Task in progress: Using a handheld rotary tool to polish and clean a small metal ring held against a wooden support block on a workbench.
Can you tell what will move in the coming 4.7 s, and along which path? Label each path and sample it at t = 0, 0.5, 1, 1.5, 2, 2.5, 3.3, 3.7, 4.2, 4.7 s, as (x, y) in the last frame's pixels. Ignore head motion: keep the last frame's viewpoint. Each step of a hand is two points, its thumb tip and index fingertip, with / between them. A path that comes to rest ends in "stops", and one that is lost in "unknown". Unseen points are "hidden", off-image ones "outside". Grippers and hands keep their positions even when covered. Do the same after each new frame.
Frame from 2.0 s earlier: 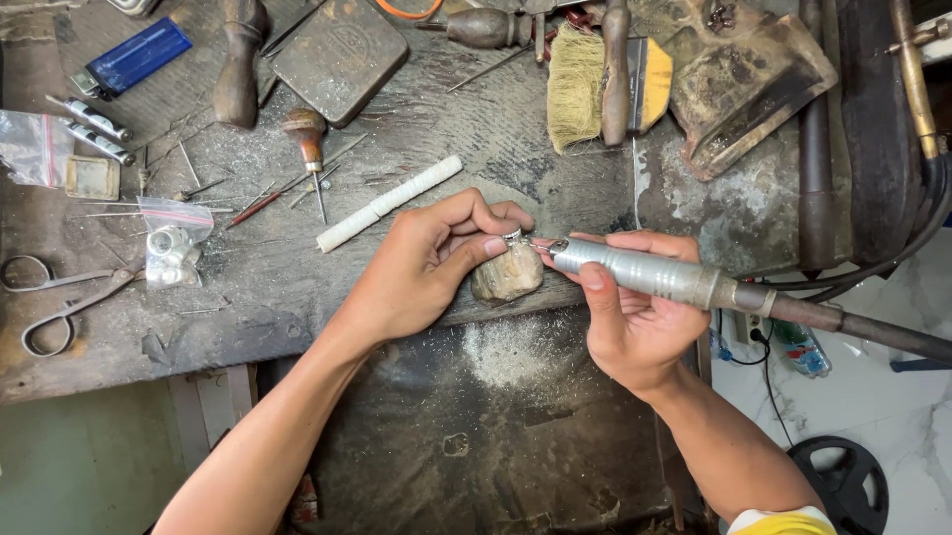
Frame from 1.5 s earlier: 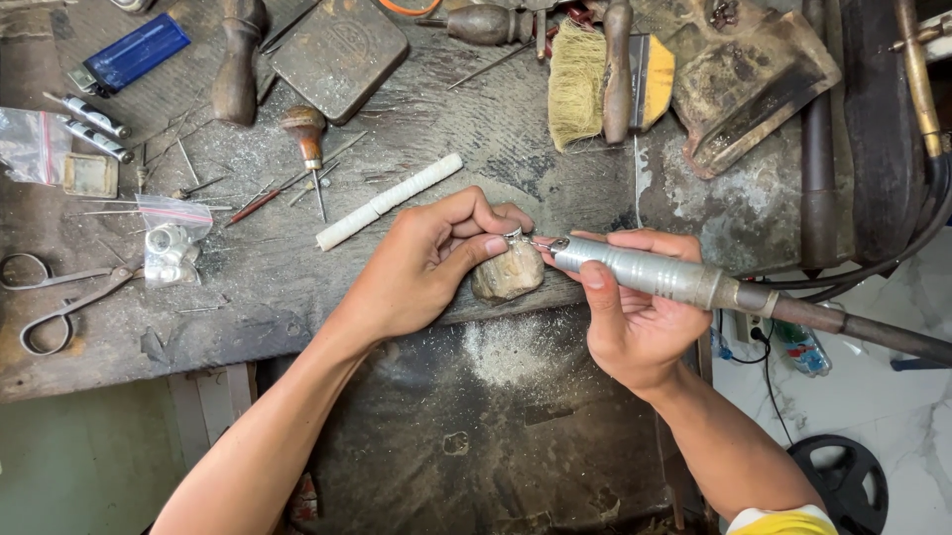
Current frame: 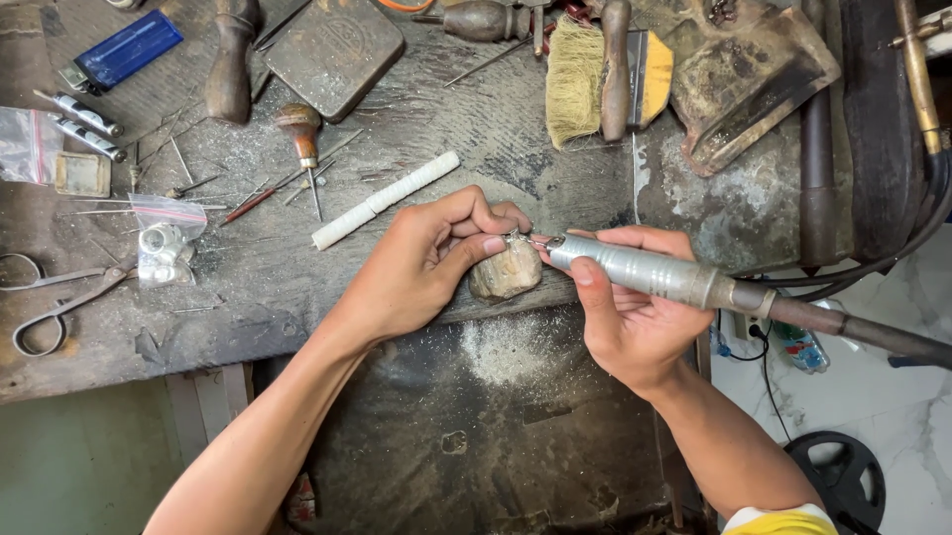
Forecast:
silver rotary tool handpiece: (634, 269) (633, 264) (633, 264) (632, 265) (630, 265) (630, 266) (659, 240) (608, 181) (606, 178) (644, 277)
left hand: (500, 238)/(485, 248) (501, 238)/(483, 248) (500, 239)/(481, 247) (501, 240)/(482, 247) (500, 240)/(481, 247) (500, 239)/(481, 246) (501, 232)/(510, 231) (497, 237)/(499, 240) stops
right hand: (577, 265)/(607, 238) (569, 259)/(593, 234) (565, 259)/(589, 234) (559, 260)/(587, 236) (558, 262)/(581, 233) (556, 262)/(580, 231) (617, 249)/(625, 210) (557, 192)/(563, 156) (555, 188)/(563, 151) (597, 273)/(611, 246)

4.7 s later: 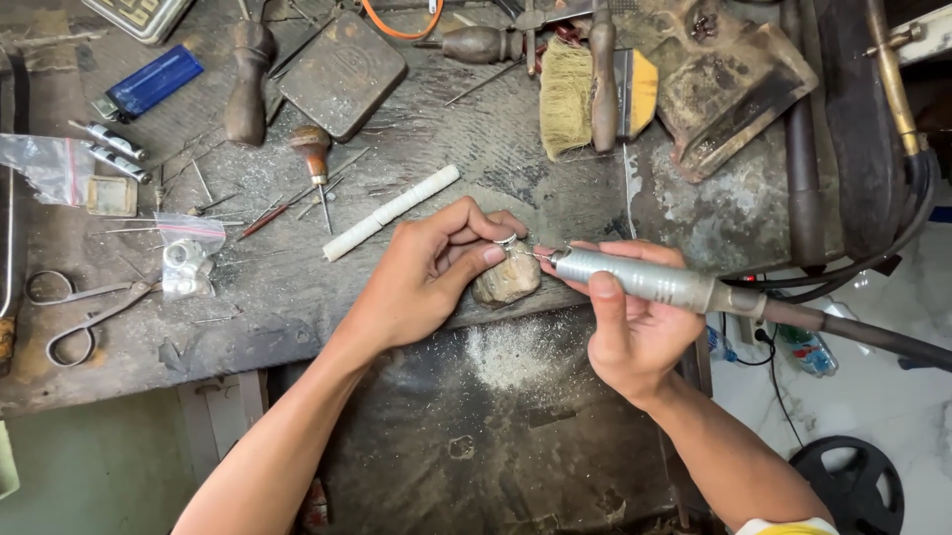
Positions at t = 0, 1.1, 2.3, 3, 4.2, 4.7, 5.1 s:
right hand: (591, 275)/(604, 250) (565, 277)/(588, 244) (564, 274)/(582, 241) (574, 278)/(595, 245) (551, 277)/(573, 243) (569, 275)/(591, 242) (552, 274)/(574, 241)

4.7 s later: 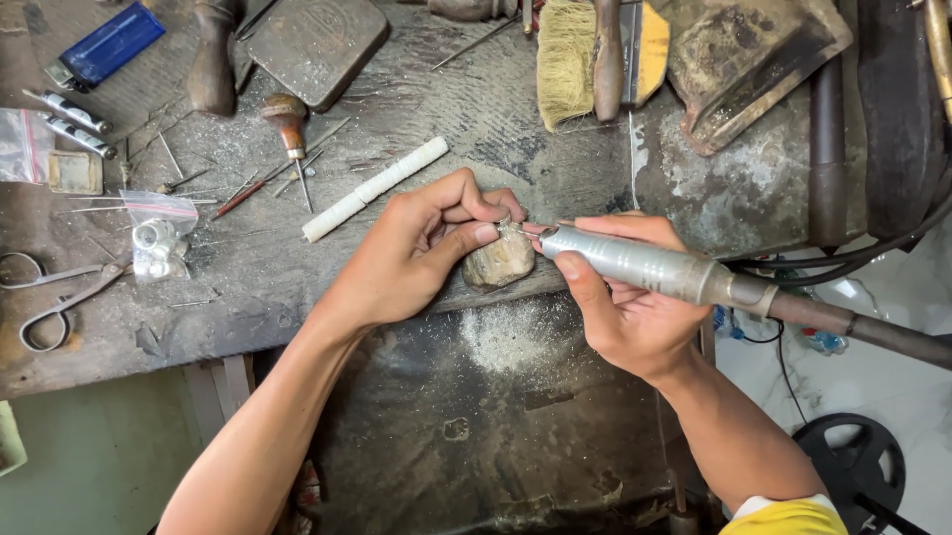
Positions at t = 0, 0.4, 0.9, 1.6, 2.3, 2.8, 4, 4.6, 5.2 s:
silver rotary tool handpiece: (631, 263) (619, 263) (613, 259) (615, 260) (636, 265) (644, 254) (642, 241) (630, 254) (621, 254)
left hand: (495, 225)/(473, 234) (493, 226)/(470, 234) (491, 228)/(466, 237) (492, 225)/(465, 234) (493, 218)/(506, 205) (493, 207)/(514, 197) (503, 235)/(497, 228) (496, 231)/(481, 238) (494, 230)/(470, 238)
right hand: (565, 258)/(590, 223) (546, 257)/(571, 221) (535, 254)/(558, 222) (538, 252)/(560, 218) (570, 260)/(592, 226) (577, 252)/(591, 215) (581, 251)/(600, 216) (569, 255)/(595, 225) (543, 254)/(561, 216)

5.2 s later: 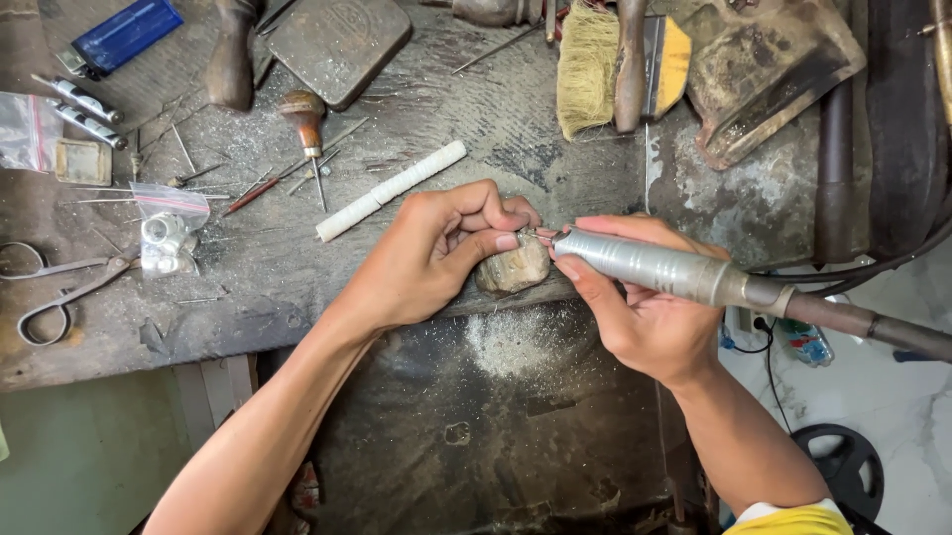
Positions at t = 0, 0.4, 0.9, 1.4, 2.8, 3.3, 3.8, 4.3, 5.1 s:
silver rotary tool handpiece: (641, 265) (643, 264) (663, 273) (674, 250) (654, 230) (660, 238) (665, 221) stops
small silver ring: (525, 233) (525, 232) (522, 228) (519, 220) (510, 222) (512, 215) (510, 216) (510, 219) (507, 210)
left hand: (514, 236)/(490, 243) (515, 236)/(491, 244) (512, 231)/(503, 240) (514, 230)/(520, 198) (513, 242)/(504, 193) (507, 234)/(507, 201) (504, 218)/(512, 198) (501, 212)/(505, 202) (502, 216)/(515, 198)
right hand: (562, 261)/(582, 224) (564, 265)/(581, 226) (588, 265)/(603, 231) (617, 250)/(633, 207) (609, 231)/(614, 196) (610, 232)/(637, 199) (626, 222)/(659, 196) (625, 221)/(656, 196) (622, 229)/(650, 200)

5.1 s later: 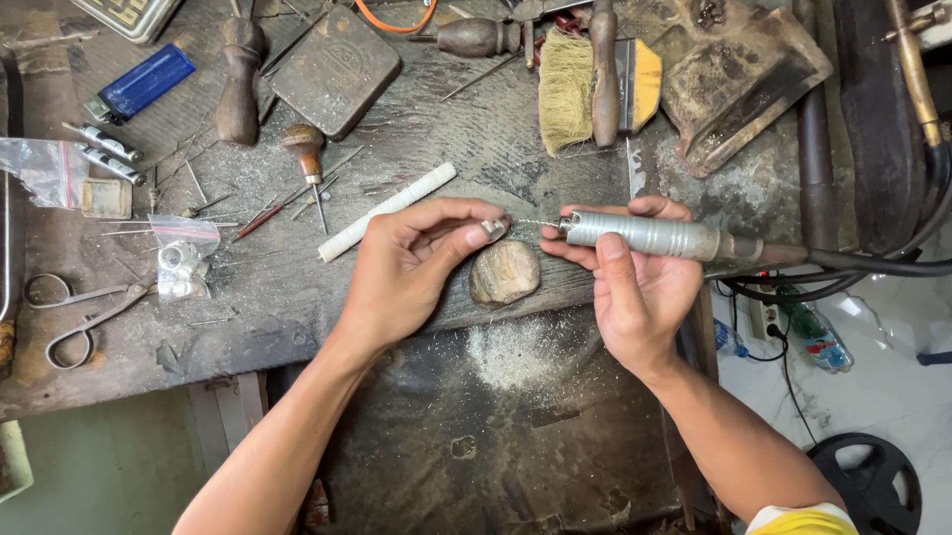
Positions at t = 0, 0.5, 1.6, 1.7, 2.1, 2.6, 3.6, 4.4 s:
silver rotary tool handpiece: (643, 235) (632, 269) (618, 272) (618, 273) (619, 272) (635, 273) (642, 248) (638, 249)
small silver ring: (492, 227) (503, 243) (508, 249) (508, 250) (508, 251) (509, 247) (495, 236) (489, 234)
left hand: (487, 233)/(499, 216) (492, 249)/(505, 236) (494, 252)/(473, 263) (494, 252)/(474, 265) (496, 254)/(475, 265) (498, 249)/(479, 261) (489, 252)/(482, 219) (481, 247)/(485, 214)
right hand: (601, 240)/(627, 212) (582, 272)/(608, 243) (550, 274)/(570, 241) (548, 277)/(569, 241) (550, 274)/(571, 241) (568, 274)/(592, 241) (587, 247)/(608, 217) (583, 247)/(602, 217)

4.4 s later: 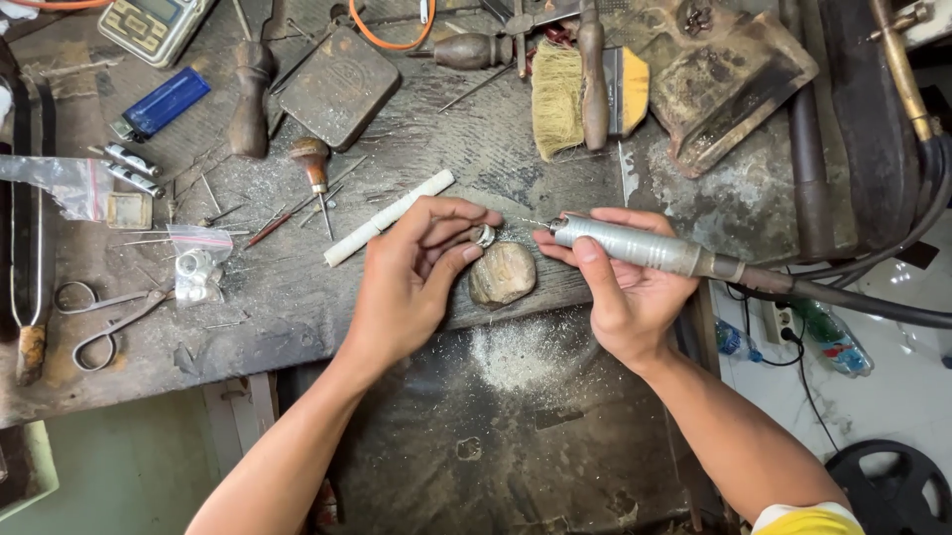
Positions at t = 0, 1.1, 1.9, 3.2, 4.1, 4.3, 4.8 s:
silver rotary tool handpiece: (628, 245) (618, 283) (653, 252) (616, 267) stops
white wax stick: (388, 215) (470, 255) (354, 193) stops
left hand: (477, 247)/(480, 216) (477, 266)/(468, 250) (475, 243)/(498, 224) (495, 250)/(499, 243) (496, 251)/(496, 249) stops
right hand: (575, 245)/(593, 216) (561, 279)/(576, 249) (601, 249)/(642, 214) (572, 267)/(589, 243) stops

